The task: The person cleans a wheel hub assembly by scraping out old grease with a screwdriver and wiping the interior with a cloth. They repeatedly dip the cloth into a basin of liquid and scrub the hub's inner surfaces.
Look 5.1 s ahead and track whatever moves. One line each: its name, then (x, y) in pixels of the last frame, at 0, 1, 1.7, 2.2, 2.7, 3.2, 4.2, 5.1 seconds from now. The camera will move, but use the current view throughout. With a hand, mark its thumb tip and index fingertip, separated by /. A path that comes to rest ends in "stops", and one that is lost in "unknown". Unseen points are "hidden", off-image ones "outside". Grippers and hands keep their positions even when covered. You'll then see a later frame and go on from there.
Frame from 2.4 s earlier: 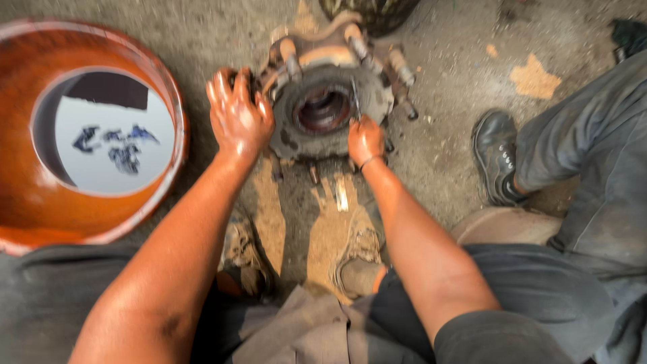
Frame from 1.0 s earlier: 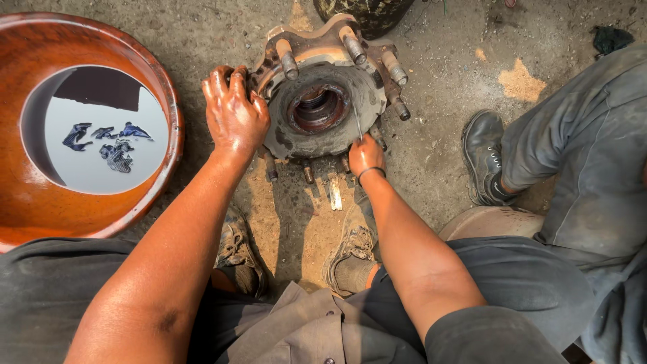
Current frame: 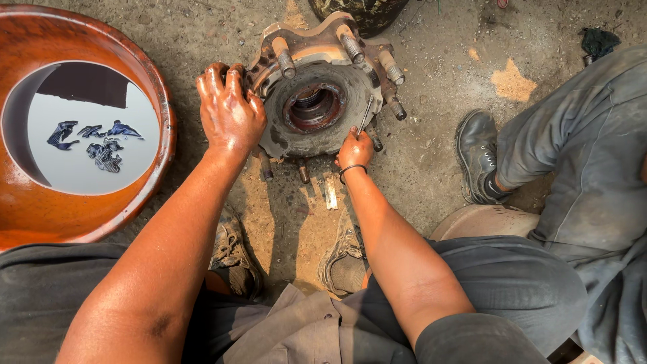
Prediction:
screwdriver with dark handle: (362, 123) (363, 118) (359, 130) (351, 97) (327, 87) (319, 93) (329, 88) (317, 94)
right hand: (354, 134)/(348, 147) (356, 125)/(356, 139) (356, 124)/(353, 146) (348, 96)/(354, 112) (330, 85)/(349, 98) (316, 97)/(335, 106) (328, 93)/(348, 101) (323, 93)/(343, 104)

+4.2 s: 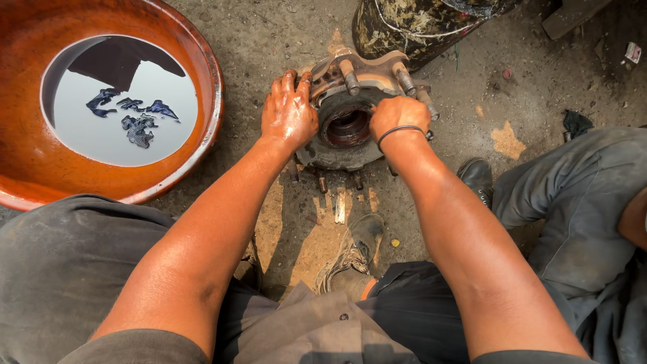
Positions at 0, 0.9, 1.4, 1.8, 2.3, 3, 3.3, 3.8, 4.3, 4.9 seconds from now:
screwdriver with dark handle: (373, 107) (361, 110) (368, 107) (369, 106) (362, 108) (361, 110) (353, 117) (373, 106) (373, 105) (354, 107)
right hand: (372, 111)/(387, 122) (368, 110)/(382, 124) (373, 116)/(386, 128) (369, 116)/(382, 127) (362, 115)/(379, 126) (367, 114)/(382, 125) (364, 119)/(373, 127) (370, 113)/(386, 127) (367, 116)/(381, 129) (361, 123)/(366, 129)

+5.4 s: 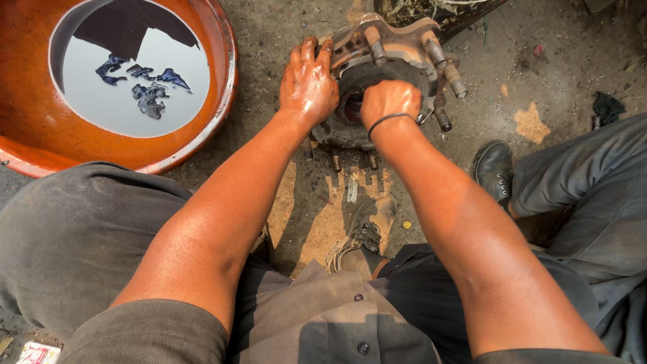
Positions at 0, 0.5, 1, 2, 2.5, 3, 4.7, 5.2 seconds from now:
screwdriver with dark handle: (374, 84) (376, 82) (404, 91) (416, 100) (412, 105) (412, 111) (359, 126) (350, 142)
left hand: (325, 77)/(324, 40) (325, 78)/(324, 39) (325, 78)/(324, 41) (323, 76)/(323, 38) (325, 76)/(324, 40) (325, 76)/(324, 38) (303, 119)/(283, 104) unknown
right hand: (380, 100)/(385, 104) (390, 95)/(396, 99) (405, 98)/(415, 105) (417, 114)/(427, 120) (410, 113)/(421, 123) (409, 113)/(417, 128) (353, 137)/(357, 156) (353, 159)/(356, 163)

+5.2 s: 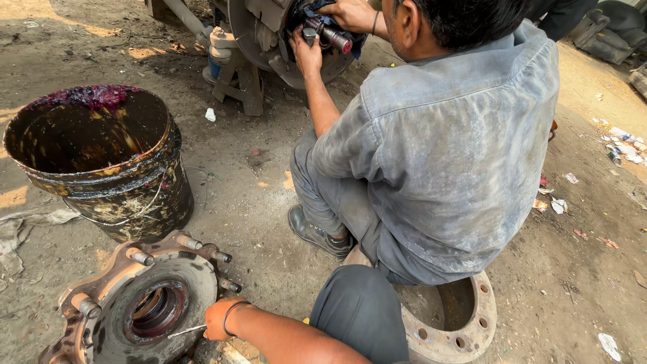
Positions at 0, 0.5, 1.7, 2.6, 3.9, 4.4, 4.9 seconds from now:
screwdriver with dark handle: (196, 328) (200, 332) (202, 336) (203, 338) (201, 326) (188, 344) (145, 261)
right hand: (207, 337)/(220, 331) (210, 338)/(222, 331) (213, 341)/(223, 335) (218, 343)/(227, 339) (208, 337)/(219, 329) (196, 352)/(211, 345) (143, 268)/(143, 290)

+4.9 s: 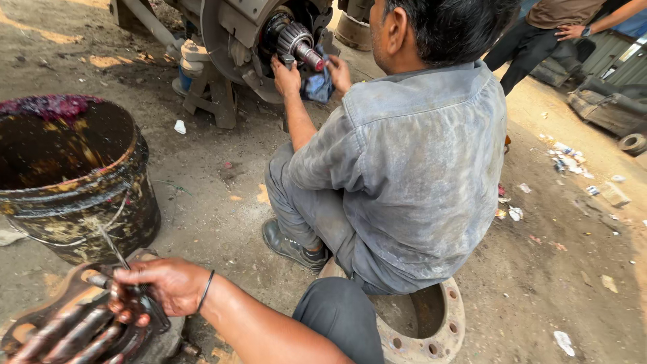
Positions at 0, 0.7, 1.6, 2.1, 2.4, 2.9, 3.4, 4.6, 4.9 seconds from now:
screwdriver with dark handle: (127, 268) (166, 303) (213, 277) (207, 267) (205, 275) (202, 288) (201, 284) (227, 258) (232, 256)
right hand: (126, 275)/(126, 297) (143, 308)/(146, 322) (219, 285)/(218, 274) (219, 277)/(215, 266) (223, 281)/(223, 272) (204, 298)/(215, 296) (208, 288)/(223, 291) (225, 260)/(245, 259) (225, 258)/(245, 257)

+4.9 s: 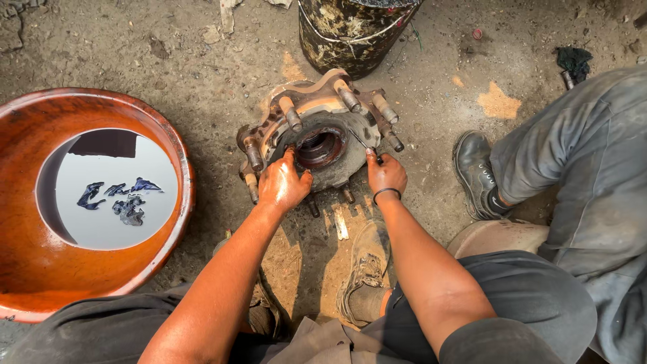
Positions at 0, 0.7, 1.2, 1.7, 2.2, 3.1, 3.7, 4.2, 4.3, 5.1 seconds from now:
screwdriver with dark handle: (366, 147) (365, 143) (360, 136) (368, 141) (369, 141) (345, 177) (350, 174) (349, 164) (337, 171) (309, 188)
left hand: (306, 175)/(288, 148) (307, 174)/(290, 146) (308, 173)/(292, 145) (308, 174)/(291, 145) (308, 174)/(290, 144) (305, 171)/(288, 143) (307, 171)/(290, 143) (296, 171)/(291, 151) (293, 171)/(288, 155) (288, 169)/(285, 163)
right hand: (362, 145)/(375, 155) (358, 139)/(369, 157) (363, 144)/(376, 159) (366, 143)/(377, 160) (372, 144)/(386, 154) (346, 175)/(358, 189) (357, 174)/(368, 184) (346, 168)/(350, 189) (332, 173)/(336, 194) (306, 175)/(309, 186)

